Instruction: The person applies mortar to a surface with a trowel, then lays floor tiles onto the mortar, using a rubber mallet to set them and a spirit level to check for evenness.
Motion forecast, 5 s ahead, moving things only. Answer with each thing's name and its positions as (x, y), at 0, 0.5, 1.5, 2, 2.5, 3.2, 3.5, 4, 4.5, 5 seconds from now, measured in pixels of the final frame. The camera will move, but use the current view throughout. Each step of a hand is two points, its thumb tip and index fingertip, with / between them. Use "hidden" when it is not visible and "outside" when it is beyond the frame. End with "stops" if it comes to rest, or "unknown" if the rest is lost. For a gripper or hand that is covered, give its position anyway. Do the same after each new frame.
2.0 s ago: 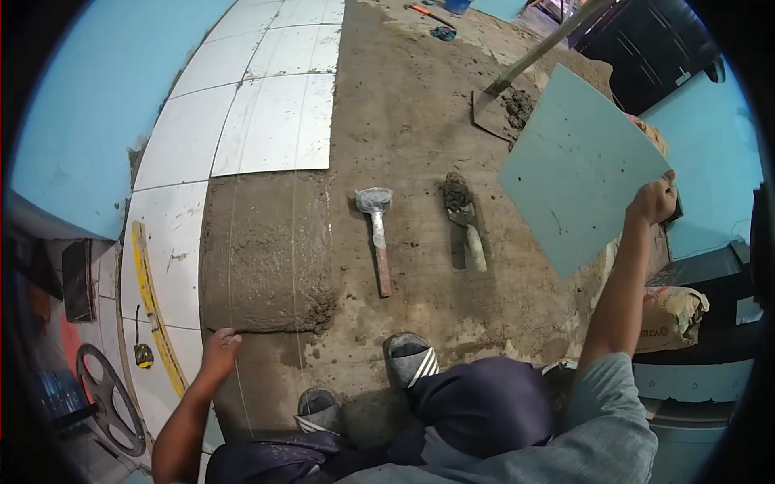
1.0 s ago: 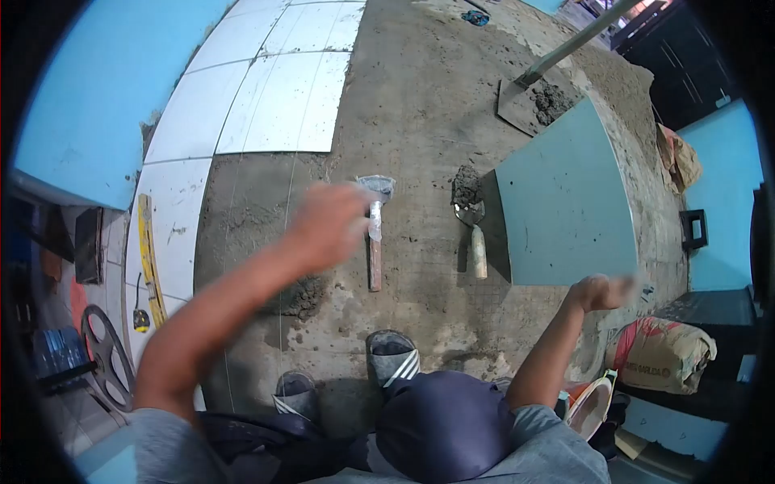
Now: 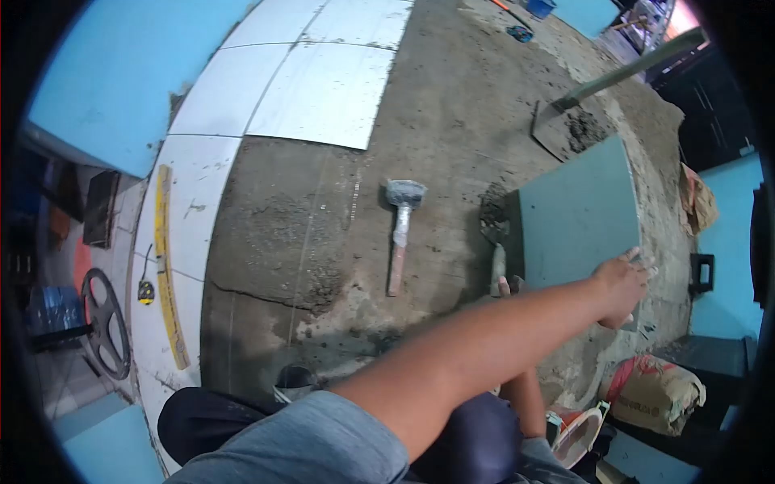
pointed trowel with wooden handle: (496, 237) (496, 232) (333, 154) (327, 176) (324, 182) (325, 187) (324, 173) (320, 178) (312, 159) (304, 173)
left hand: (625, 321)/(642, 288) (631, 322)/(647, 286) (638, 322)/(641, 301) (632, 325)/(640, 304) (633, 323)/(640, 302) (630, 325)/(644, 302) (631, 326)/(641, 302) (634, 326)/(644, 298) (632, 325)/(628, 306) (630, 325)/(630, 308)
right hand: (498, 280)/(508, 282) (484, 274)/(489, 272) (351, 191)/(349, 163) (352, 203)/(345, 176) (344, 216)/(340, 189) (350, 225)/(340, 199) (347, 214)/(338, 188) (340, 213)/(344, 199) (325, 172)/(336, 157) (312, 185)/(318, 174)

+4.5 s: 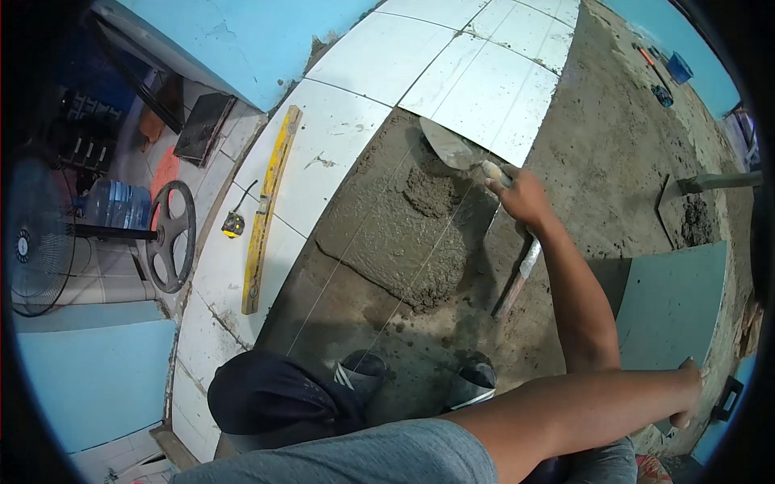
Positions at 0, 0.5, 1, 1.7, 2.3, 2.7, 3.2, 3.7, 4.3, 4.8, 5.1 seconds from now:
pointed trowel with wooden handle: (465, 157) (453, 169) (453, 183) (439, 218) (406, 258) (461, 185) (463, 178) (460, 164) (466, 176) (474, 160) (448, 191)
right hand: (490, 182)/(501, 169) (473, 190)/(479, 179) (478, 210)/(486, 194) (464, 254)/(471, 242) (449, 283)/(449, 266) (480, 215)/(488, 202) (483, 207)/(489, 190) (485, 186)/(489, 176) (499, 210)/(502, 194) (501, 183)/(505, 169) (482, 220)/(483, 199)

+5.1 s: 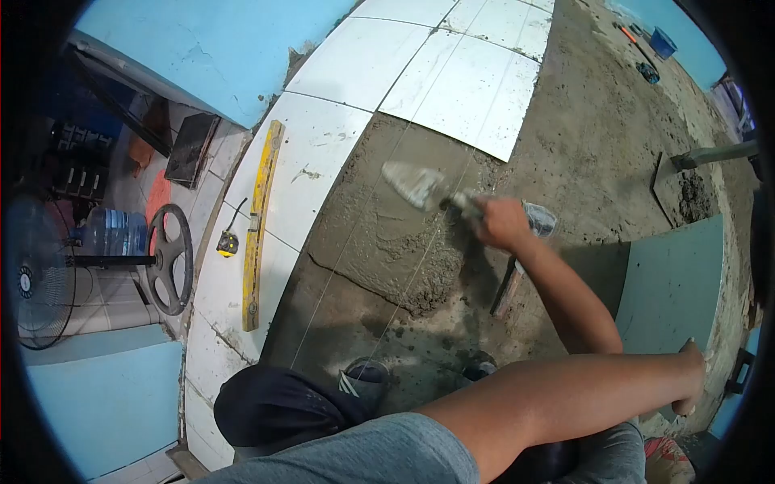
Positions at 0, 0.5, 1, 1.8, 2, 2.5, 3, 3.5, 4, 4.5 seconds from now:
square white floor tile: (672, 294) (669, 297) (671, 294) (683, 300) (685, 303) (706, 307) (721, 309) (721, 290) (719, 288) (687, 289)
pointed trowel with wooden handle: (434, 192) (419, 228) (415, 248) (509, 300) (556, 413) (647, 393) (695, 308) (703, 253) (722, 294) (725, 173)
left hand: (680, 410)/(690, 395) (674, 413)/(689, 399) (677, 410)/(690, 399) (675, 412)/(696, 379) (664, 412)/(690, 380) (684, 394)/(708, 372) (720, 320)/(726, 299) (724, 317)/(724, 302) (727, 310)/(729, 294) (717, 317)/(723, 292)
right hand: (471, 219)/(470, 198) (453, 263)/(454, 240) (456, 282)/(458, 264) (534, 363)/(535, 343) (552, 435)/(561, 426) (628, 417)/(628, 422) (685, 322)/(687, 321) (699, 260)/(698, 259) (715, 328)/(719, 321) (751, 251)/(742, 222)

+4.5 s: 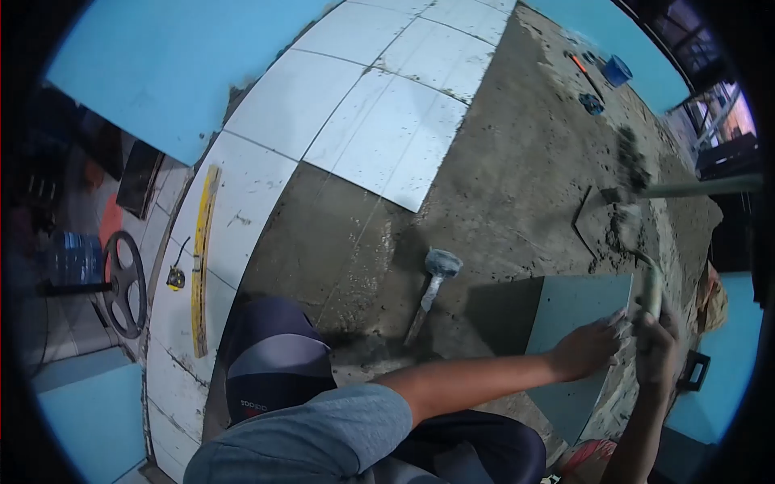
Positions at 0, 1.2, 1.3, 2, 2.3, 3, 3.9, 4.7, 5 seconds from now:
square white floor tile: (579, 339) (548, 316) (552, 312) stops
pointed trowel with wooden handle: (634, 242) (325, 193) (327, 189) (320, 178) (323, 184) (332, 205) (321, 199) (309, 217) (325, 207)
left hand: (612, 366)/(621, 344) (542, 387)/(555, 368) (541, 386)/(554, 368) (537, 389)/(551, 370) stops
right hand: (649, 321)/(650, 286) (365, 220)/(351, 204) (367, 221)/(353, 206) (359, 212)/(348, 198) (360, 211)/(349, 197) (355, 223)/(369, 213) (344, 221)/(356, 208) (335, 239)/(347, 228) (348, 228)/(361, 214)

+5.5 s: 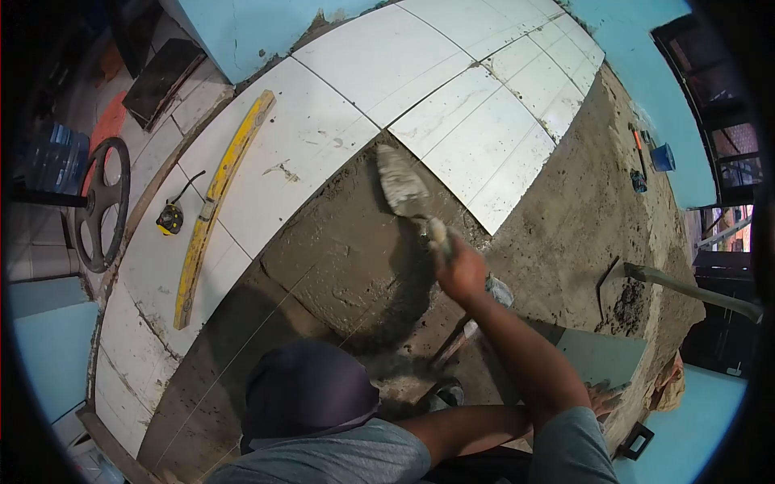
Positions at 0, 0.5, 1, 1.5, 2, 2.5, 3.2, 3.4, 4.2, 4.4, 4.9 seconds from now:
square white floor tile: (598, 370) (596, 370) (601, 369) (617, 408) (630, 406) (631, 405) (608, 399) (596, 403) (592, 394) stops
pointed trowel with wooden handle: (412, 200) (367, 251) (421, 249) (647, 380) (609, 373) (611, 342) (656, 401) (662, 370) (506, 260) (505, 259) (515, 257)
left hand: (563, 445)/(579, 426) (559, 451)/(576, 433) (581, 433)/(598, 411) (608, 434)/(633, 401) (612, 437)/(639, 394) (613, 437)/(639, 394) (613, 434)/(638, 396) (606, 441)/(627, 411) (563, 470)/(580, 454) (561, 467)/(579, 451) (565, 465)/(584, 448)
right hand: (434, 246)/(447, 231) (411, 293)/(417, 272) (472, 307)/(482, 269) (632, 403)/(634, 406) (596, 380)/(597, 383) (602, 354)/(604, 353) (640, 437)/(638, 429) (647, 423)/(649, 406) (522, 309)/(523, 289) (520, 312)/(519, 297) (528, 311)/(531, 294)

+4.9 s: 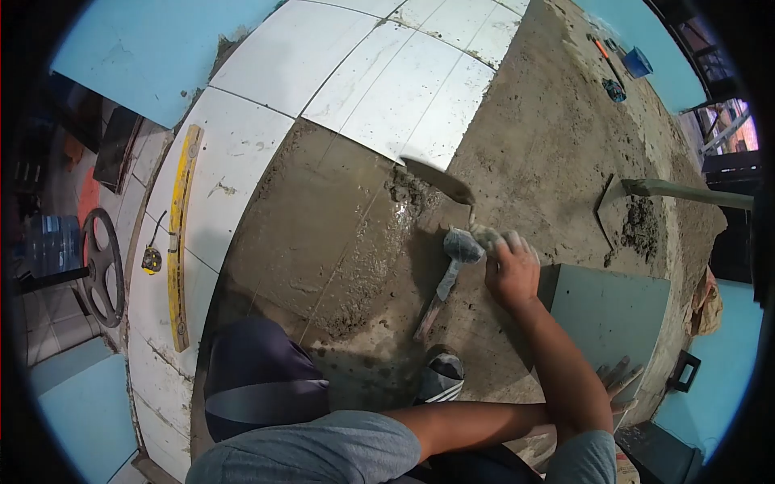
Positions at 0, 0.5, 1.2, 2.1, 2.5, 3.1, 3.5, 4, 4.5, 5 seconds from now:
square white floor tile: (609, 338) (609, 336) (610, 336) (604, 338) (613, 341) (612, 351) (620, 345) (567, 316) (436, 315) (428, 302)
pointed trowel with wooden handle: (458, 200) (454, 223) (450, 232) (550, 207) stops
left hand: (583, 433)/(605, 409) (584, 434)/(607, 410) (584, 438)/(609, 412) (611, 414)/(638, 389) (605, 405)/(639, 400) (631, 353)/(650, 310) (626, 295)/(621, 279) (542, 292)/(533, 281) (373, 284)/(370, 284) (360, 279)/(358, 278)
right hand: (491, 258)/(489, 237) (498, 264)/(502, 246) (488, 274)/(495, 257) (642, 347)/(651, 321) (535, 416)/(542, 418) (561, 391)/(567, 389) (569, 395)/(571, 396) (598, 377)/(587, 369) (519, 330)/(515, 331) (516, 306)/(508, 309)

